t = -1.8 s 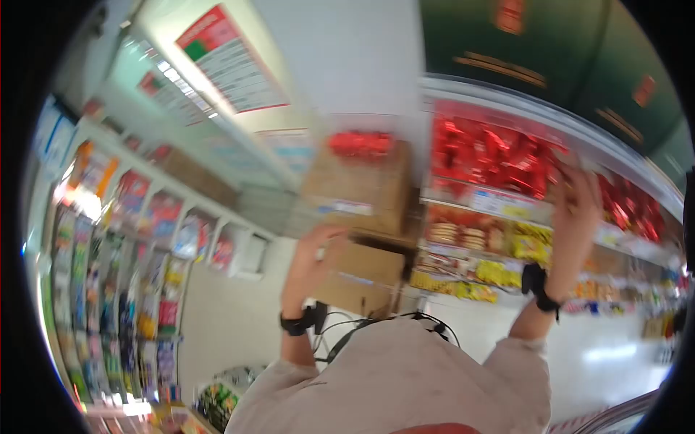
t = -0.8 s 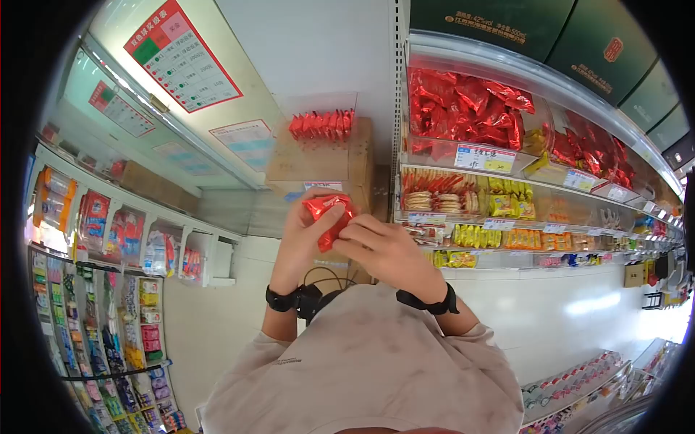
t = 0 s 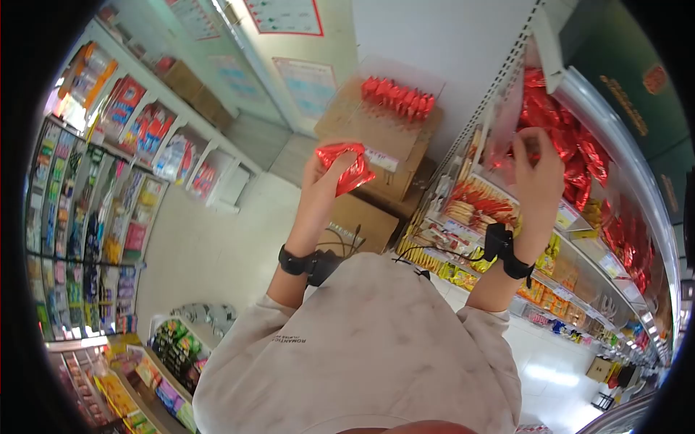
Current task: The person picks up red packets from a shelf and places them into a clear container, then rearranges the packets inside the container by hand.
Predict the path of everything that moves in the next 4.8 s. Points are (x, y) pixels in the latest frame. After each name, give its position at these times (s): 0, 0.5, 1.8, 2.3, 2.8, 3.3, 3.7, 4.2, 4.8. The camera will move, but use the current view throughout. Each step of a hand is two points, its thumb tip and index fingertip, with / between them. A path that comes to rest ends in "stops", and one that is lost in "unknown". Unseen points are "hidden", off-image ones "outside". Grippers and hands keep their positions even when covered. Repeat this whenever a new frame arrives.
red foil packet: (346, 167) (352, 180) (390, 214) (379, 190) (385, 203) (396, 205) (404, 204) (371, 199) (365, 195)
red foil packet: hidden (552, 177) (430, 221) (442, 218) (409, 199) (413, 207) (418, 196) (374, 182) (365, 178)
red foil packet: hidden hidden hidden hidden hidden hidden hidden (544, 146) (559, 166)
left hand: (351, 153)/(357, 144) (351, 161)/(362, 157) (403, 202)/(401, 212) (365, 159)/(390, 171) (383, 173)/(400, 179) (406, 194)/(411, 182) (416, 216)/(420, 185) (387, 213)/(387, 176) (363, 180)/(376, 169)
right hand: (519, 137)/(522, 139) (586, 198)/(591, 200) (410, 221)/(422, 218) (452, 191)/(435, 190) (423, 185)/(425, 183) (430, 204)/(431, 195) (438, 206)/(444, 193) (531, 150)/(549, 136) (558, 172)/(569, 156)

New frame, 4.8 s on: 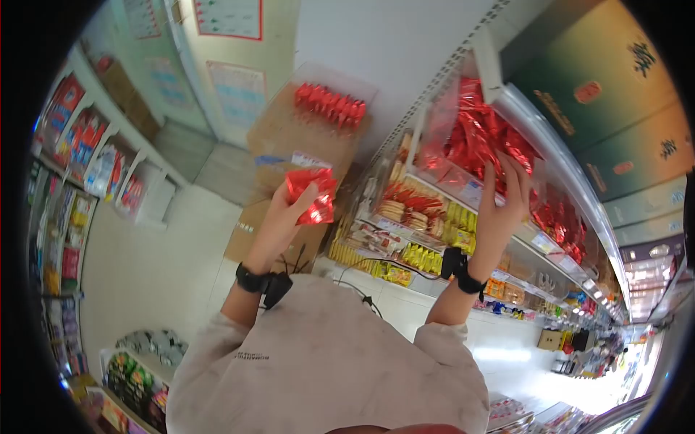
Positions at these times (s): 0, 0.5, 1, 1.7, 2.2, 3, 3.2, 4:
red foil packet: (491, 163) (340, 213) (300, 208) (300, 199) (288, 205) hidden hidden hidden
red foil packet: hidden hidden hidden (484, 154) (409, 156) (241, 187) (252, 185) (285, 174)
left hand: (311, 183)/(320, 173) (321, 174)/(349, 184) (283, 193)/(296, 181) (297, 190)/(303, 172) (285, 196)/(290, 180) (238, 187)/(240, 173) (247, 185)/(244, 167) (291, 173)/(279, 160)
right hand: (490, 168)/(500, 154) (368, 216)/(359, 202) (335, 211)/(324, 191) (479, 158)/(489, 150) (417, 196)/(415, 175) (246, 204)/(257, 177) (263, 205)/(275, 168) (299, 193)/(301, 160)

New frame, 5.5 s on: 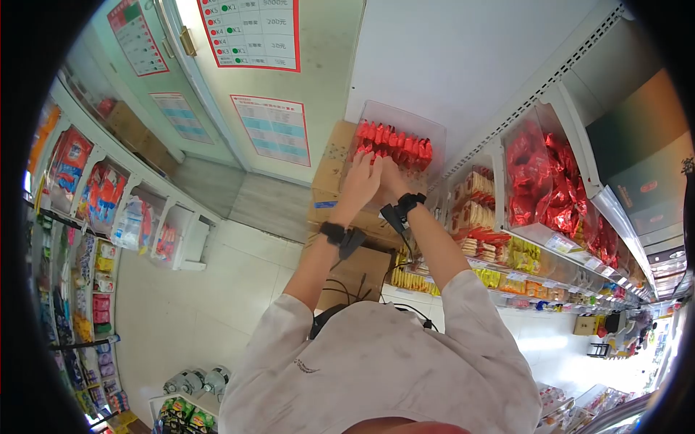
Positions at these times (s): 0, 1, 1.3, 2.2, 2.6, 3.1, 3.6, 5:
left hand: (380, 161)/(372, 153) (374, 169)/(373, 148) (376, 176)/(372, 156) (373, 172)/(372, 166) (371, 173)/(367, 170) (379, 172)/(375, 168) (382, 172)/(381, 169) (402, 190)/(410, 182)
right hand: (363, 170)/(374, 163) (378, 169)/(389, 158) (380, 174)/(392, 157) (383, 174)/(387, 161) (381, 176)/(379, 173) (386, 177)/(389, 172) (380, 180)/(376, 176) (582, 238)/(594, 230)

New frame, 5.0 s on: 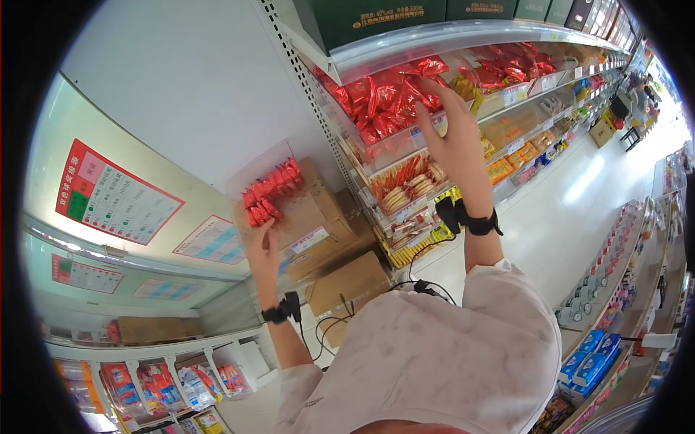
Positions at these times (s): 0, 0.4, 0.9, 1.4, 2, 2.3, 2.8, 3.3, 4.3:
red foil packet: hidden (413, 101) (275, 277) (248, 296) (259, 285) (272, 279) (270, 289) (276, 288) hidden
red foil packet: hidden hidden hidden (392, 89) (291, 280) (283, 270) (250, 289) (254, 288) hidden
red foil packet: hidden hidden hidden hidden hidden hidden (432, 78) (439, 79) (276, 287)
left hand: (271, 232)/(271, 221) (265, 273)/(262, 257) (280, 286)/(258, 258) (245, 300)/(231, 281) (238, 296)/(245, 265) (258, 289)/(263, 264) (255, 292)/(244, 279) (262, 289)/(252, 276) (249, 292)/(256, 277)
right hand: (422, 106)/(428, 82) (407, 105)/(413, 86) (301, 282)/(292, 260) (390, 97)/(393, 70) (298, 277)/(285, 249) (284, 276)/(276, 245) (425, 89)/(428, 77) (441, 85)/(446, 65) (302, 289)/(277, 297)

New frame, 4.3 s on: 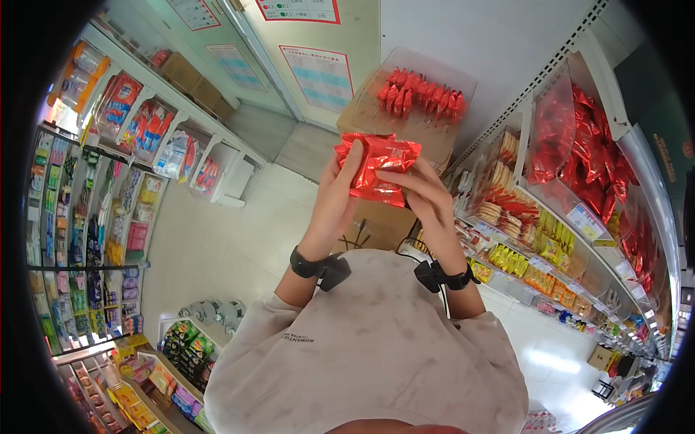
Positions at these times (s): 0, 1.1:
left hand: (353, 144)/(369, 139) (393, 169)/(386, 146)
right hand: (402, 196)/(383, 180) (601, 183)/(606, 175)

